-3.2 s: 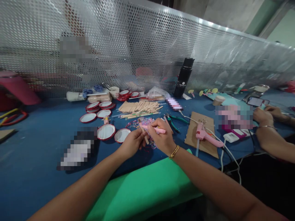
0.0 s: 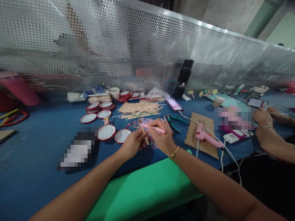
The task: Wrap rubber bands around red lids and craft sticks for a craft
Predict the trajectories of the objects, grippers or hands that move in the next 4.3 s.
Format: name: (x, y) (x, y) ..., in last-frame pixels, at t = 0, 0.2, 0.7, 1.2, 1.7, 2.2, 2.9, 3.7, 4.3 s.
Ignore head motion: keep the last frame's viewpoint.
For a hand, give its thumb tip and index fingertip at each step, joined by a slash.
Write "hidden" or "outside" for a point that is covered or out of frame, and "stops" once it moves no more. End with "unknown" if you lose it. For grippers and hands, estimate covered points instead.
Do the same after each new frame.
pink marker: (154, 128) (156, 128) (155, 129) (153, 129) (154, 129) (155, 128) (154, 129) (155, 129) (165, 120)
right hand: (150, 126)/(149, 129) (151, 126)/(150, 128) (150, 127)/(149, 129) (149, 127)/(148, 130) (150, 127)/(149, 130) (150, 127)/(150, 129) (150, 127)/(149, 130) (150, 127)/(150, 130) (160, 117)/(158, 117)

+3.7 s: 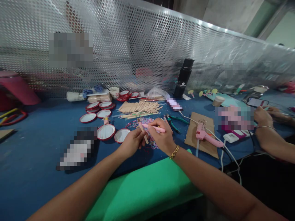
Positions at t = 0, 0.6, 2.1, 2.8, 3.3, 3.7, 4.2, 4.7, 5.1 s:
wooden craft stick: (144, 134) (143, 133) (136, 124) (127, 122) (132, 123) stops
pink marker: (154, 128) (165, 120) (160, 120) (156, 137) (155, 135) (156, 136) (160, 119) stops
yellow marker: hidden (162, 130) (162, 130) (162, 130) (162, 130) (162, 130) (162, 130) (162, 125) (160, 122)
left hand: (149, 131)/(146, 139) (148, 130)/(146, 138) (144, 127)/(142, 131) (138, 123)/(139, 128) (141, 126)/(140, 131) (144, 127)/(142, 134) (142, 126)/(144, 128) stops
right hand: (150, 127)/(150, 130) (160, 117)/(158, 117) (156, 124)/(152, 118) (152, 142)/(145, 137) (151, 139)/(146, 135) (151, 139)/(147, 139) (161, 127)/(162, 126) (162, 130)/(165, 130) (162, 129)/(164, 131)

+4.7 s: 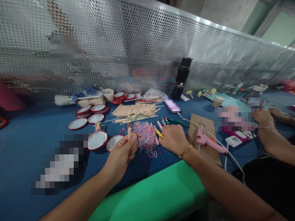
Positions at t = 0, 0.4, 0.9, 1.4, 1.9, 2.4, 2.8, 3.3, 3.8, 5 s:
wooden craft stick: (129, 131) (128, 132) (127, 131) (123, 130) (129, 131) (130, 137) (137, 142) (141, 145) stops
yellow marker: (159, 133) (157, 131) (148, 137) (154, 130) (161, 124) (160, 122) (160, 131) (154, 140) (153, 141) (155, 138)
left hand: (139, 135)/(140, 137) (138, 135)/(139, 136) (138, 134)/(137, 133) (137, 133)/(136, 136) (139, 137)/(139, 134) (134, 133)/(141, 136) (146, 139)/(146, 148) (149, 143)/(147, 152) stops
right hand: (160, 136)/(164, 135) (160, 135)/(163, 136) (151, 141)/(155, 142) (153, 138)/(154, 136) (155, 128)/(161, 131) (163, 122)/(155, 117) (157, 131)/(151, 132) (150, 140)/(150, 142) (149, 141)/(148, 143) (151, 138)/(151, 140)

